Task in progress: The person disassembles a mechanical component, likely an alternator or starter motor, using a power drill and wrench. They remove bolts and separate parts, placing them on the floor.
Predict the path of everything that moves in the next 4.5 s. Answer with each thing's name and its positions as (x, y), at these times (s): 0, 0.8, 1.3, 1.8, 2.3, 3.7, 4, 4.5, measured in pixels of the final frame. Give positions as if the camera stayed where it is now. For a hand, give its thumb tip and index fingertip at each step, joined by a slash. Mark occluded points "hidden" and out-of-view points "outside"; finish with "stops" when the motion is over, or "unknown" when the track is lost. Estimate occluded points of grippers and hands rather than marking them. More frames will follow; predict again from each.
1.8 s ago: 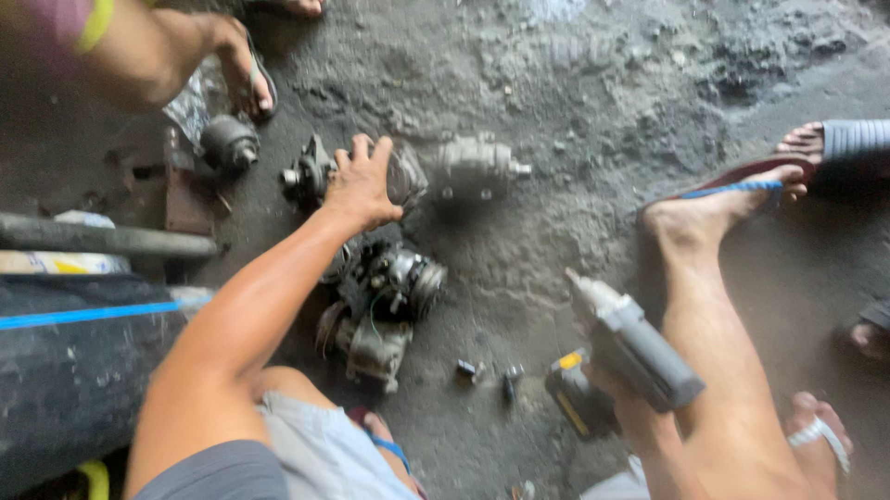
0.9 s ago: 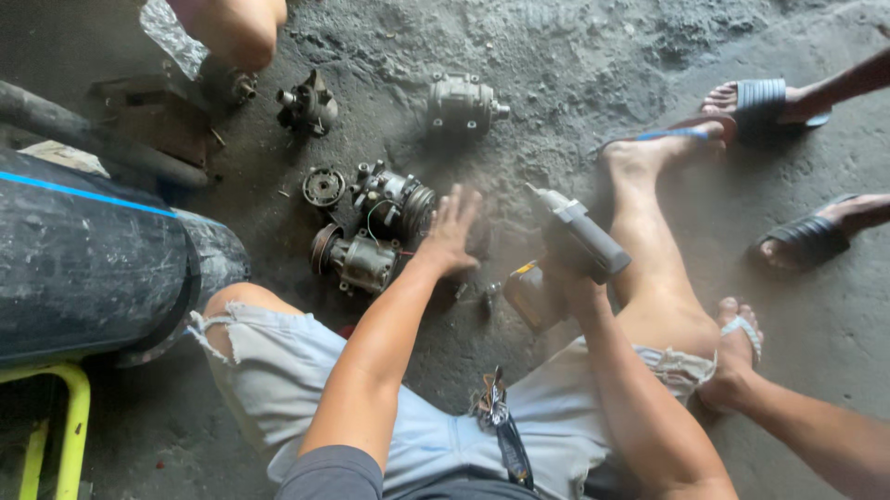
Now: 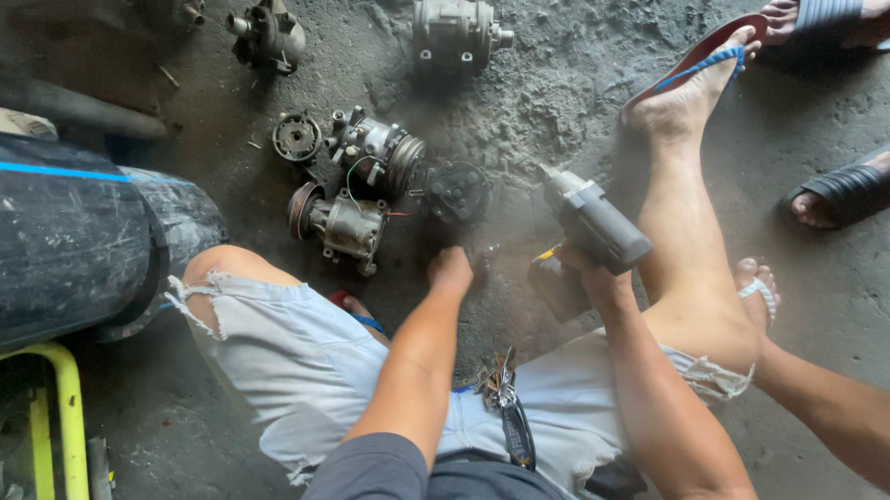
cordless impact wrench: (595, 229) (591, 231) (571, 222) (557, 245) (567, 253) (530, 256) (535, 228) (507, 209)
small metal socket: (483, 261) (486, 266) (481, 288) (443, 185) (476, 205) (452, 205) hidden hidden
left hand: (461, 260)/(456, 253) (508, 273)/(474, 266) (492, 296)/(489, 284) (440, 168)/(441, 154) (465, 177)/(472, 182) (458, 162)/(462, 175) (468, 162)/(476, 161) (458, 212)/(459, 162)
right hand: (561, 252)/(572, 235) (561, 253)/(567, 242) (548, 249)/(553, 234) (528, 260)/(531, 227) (529, 271)/(535, 239) (514, 292)/(498, 269) (520, 267)/(516, 244) (508, 244)/(485, 193)

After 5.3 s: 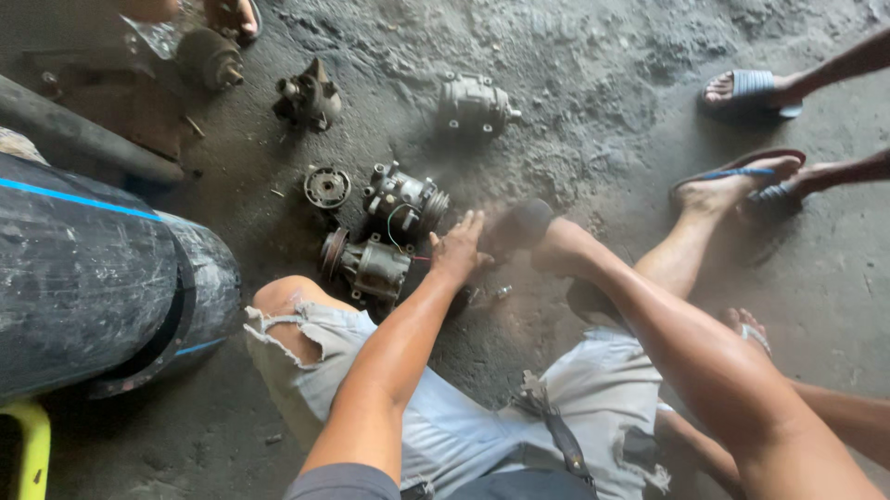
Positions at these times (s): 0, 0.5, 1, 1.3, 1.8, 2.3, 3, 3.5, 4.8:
cordless impact wrench: (526, 229) (522, 230) (594, 243) (574, 267) (568, 284) stops
clutch plate with brass hub: (486, 237) (486, 237) (486, 237) (486, 237) (486, 237) (482, 242) (481, 234) (479, 234) (573, 240)
left hand: (492, 261)/(481, 206) (486, 259)/(481, 208) (494, 244)/(491, 240) (528, 309)/(528, 305) (476, 291)/(469, 266) (406, 215)/(385, 199) (428, 212)/(415, 195) (432, 213)/(415, 196) (471, 249)/(478, 222)
right hand: (541, 258)/(540, 258) (542, 257)/(543, 255) (569, 262)/(566, 231) (561, 280)/(568, 276) (566, 293)/(580, 279) (481, 259)/(500, 209) (475, 245)/(482, 229) (473, 245)/(487, 229) (596, 222)/(565, 224)

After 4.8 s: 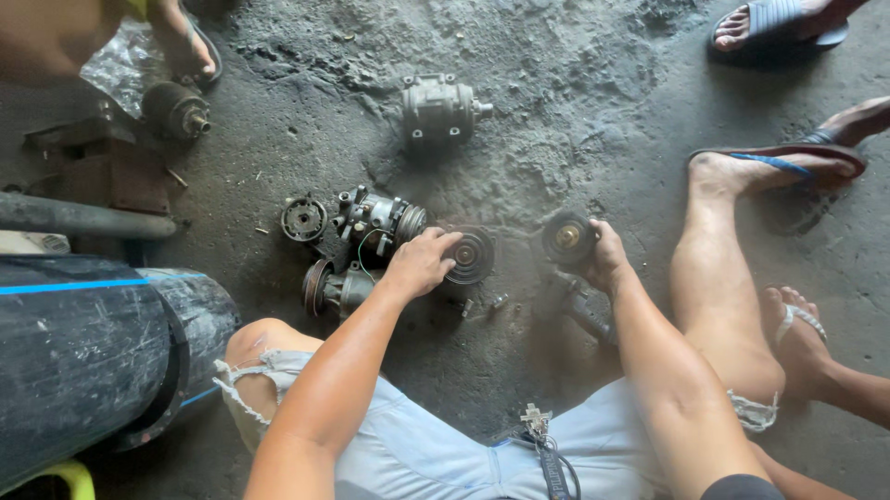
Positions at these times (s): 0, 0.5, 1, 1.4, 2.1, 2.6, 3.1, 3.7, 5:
dark compressor with grooved pulley: (466, 257) (464, 256) (468, 256) (477, 253) (474, 252) (470, 257) (462, 260) (461, 258) (523, 168)
clutch plate with brass hub: (567, 237) (562, 224) (542, 225) stops
left hand: (453, 265)/(457, 234) (447, 265)/(443, 227) (468, 259)/(453, 223) (479, 273)/(457, 222) (475, 275)/(462, 224) (464, 283)/(444, 234) (398, 290)/(385, 262) (398, 283)/(377, 256) (394, 275)/(369, 245)
right hand: (591, 216)/(558, 220) (582, 218)/(557, 216) (754, 211)/(709, 215) (509, 264)/(510, 242) (484, 264)/(501, 220) (513, 238)/(518, 254) (513, 299)/(521, 296) (454, 284)/(474, 225) (493, 185)/(538, 134)

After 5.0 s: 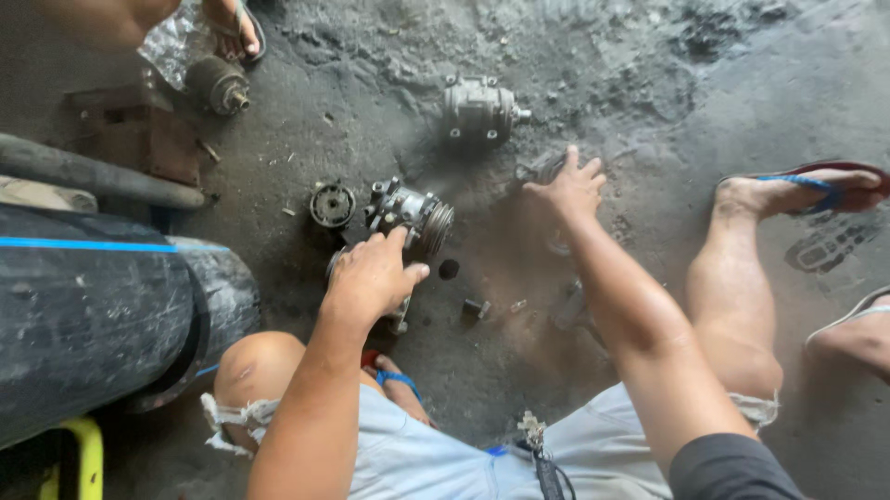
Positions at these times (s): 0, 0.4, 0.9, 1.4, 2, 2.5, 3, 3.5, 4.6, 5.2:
cordless impact wrench: (573, 306) (573, 306) (573, 306) (573, 306) (581, 301) (582, 292) (539, 267) (492, 238) (509, 244) (583, 291)
silver and black compressor with green wire: (410, 218) (408, 213) (399, 223) (436, 220) (466, 245) (468, 241) (471, 243) (469, 254) (472, 255) (470, 244)
left hand: (424, 269)/(401, 237) (437, 240)/(430, 212) (452, 233)/(457, 206) (451, 250)/(468, 199) (453, 261)/(450, 210) (456, 254)/(468, 229) (470, 276)/(458, 212) (472, 274)/(464, 210) (473, 274)/(459, 209) (474, 240)/(463, 233)
right hand: (523, 191)/(573, 145) (556, 223)/(593, 173) (592, 274)/(609, 252) (583, 265)/(595, 243) (571, 339)/(591, 304) (570, 314)/(597, 288) (533, 286)/(526, 264) (503, 255)/(506, 236) (507, 273)/(506, 249) (565, 309)/(563, 291)

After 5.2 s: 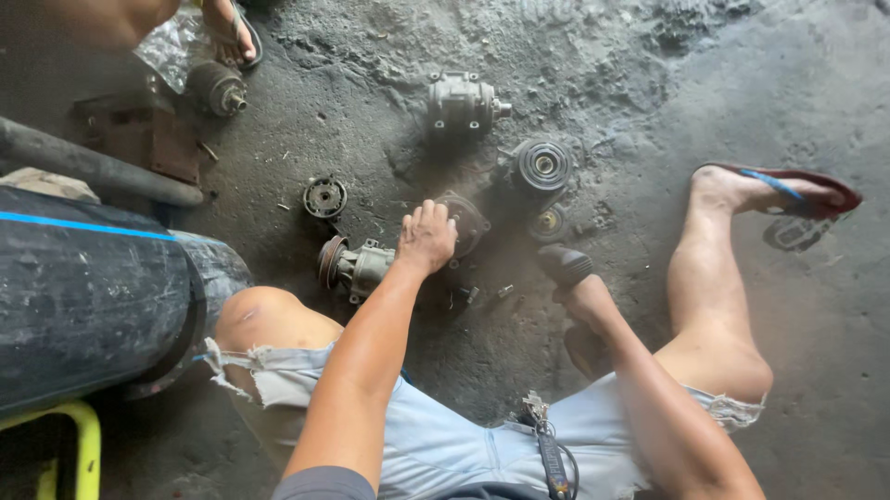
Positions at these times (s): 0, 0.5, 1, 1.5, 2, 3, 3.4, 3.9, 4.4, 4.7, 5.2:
cordless impact wrench: (566, 269) (574, 263) (569, 261) (553, 251) (559, 249) (530, 255) (561, 238) (581, 262) stops
dull aluminium compressor body: (370, 271) (370, 271) (370, 271) (373, 276) (377, 274) (381, 242) (384, 234) stops
rusty grooved pulley: (332, 262) (332, 262) (332, 262) (332, 262) (338, 255) (358, 245) (371, 231) (364, 237) stops
left hand: (460, 223)/(449, 217) (518, 296)/(509, 285) (484, 318)/(475, 290) (312, 255)/(303, 270) (344, 215)/(351, 233) (389, 255)/(332, 227) (402, 241)/(346, 212) (363, 229)/(352, 238) (358, 225)/(348, 240) (361, 225)/(348, 236) (356, 227)/(343, 235)
right hand: (550, 289)/(548, 272) (560, 286)/(561, 281) (562, 284)/(566, 283) (539, 279)/(544, 276) (545, 277)/(552, 276) (519, 281)/(505, 230) (547, 269)/(548, 244) (557, 290)/(564, 273) stops

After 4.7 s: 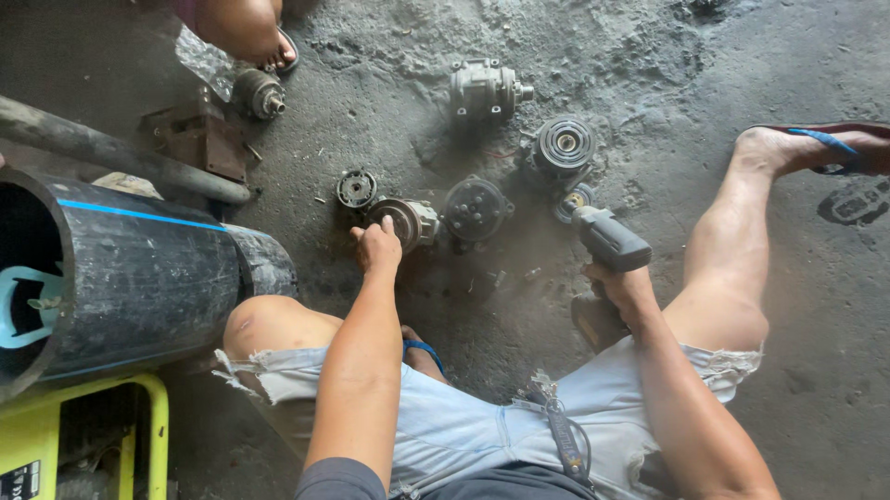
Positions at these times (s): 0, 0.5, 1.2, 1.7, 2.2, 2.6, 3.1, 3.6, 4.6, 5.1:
cordless impact wrench: (610, 244) (611, 243) (613, 241) (621, 242) (609, 252) (593, 255) (597, 251) (595, 251) (608, 257) (610, 254)
rusty grooved pulley: (394, 225) (392, 224) (391, 226) (391, 228) (391, 228) (391, 228) (393, 222) (362, 188) (331, 270) (339, 272)
left hand: (389, 211)/(378, 223) (385, 214)/(373, 223) (385, 219)/(376, 228) (497, 240)/(489, 241) (528, 301)/(510, 284) (382, 278)/(366, 272) (421, 240)/(371, 194) (367, 168)/(362, 168) (357, 248)/(293, 261) (417, 228)/(367, 219)
right hand: (585, 271)/(591, 245) (585, 270)/(592, 252) (588, 269)/(592, 224) (596, 269)/(603, 250) (601, 269)/(613, 261) (587, 273)/(612, 263) (589, 276)/(613, 261) (594, 275)/(612, 261) (605, 279)/(623, 267) (607, 277)/(623, 264)

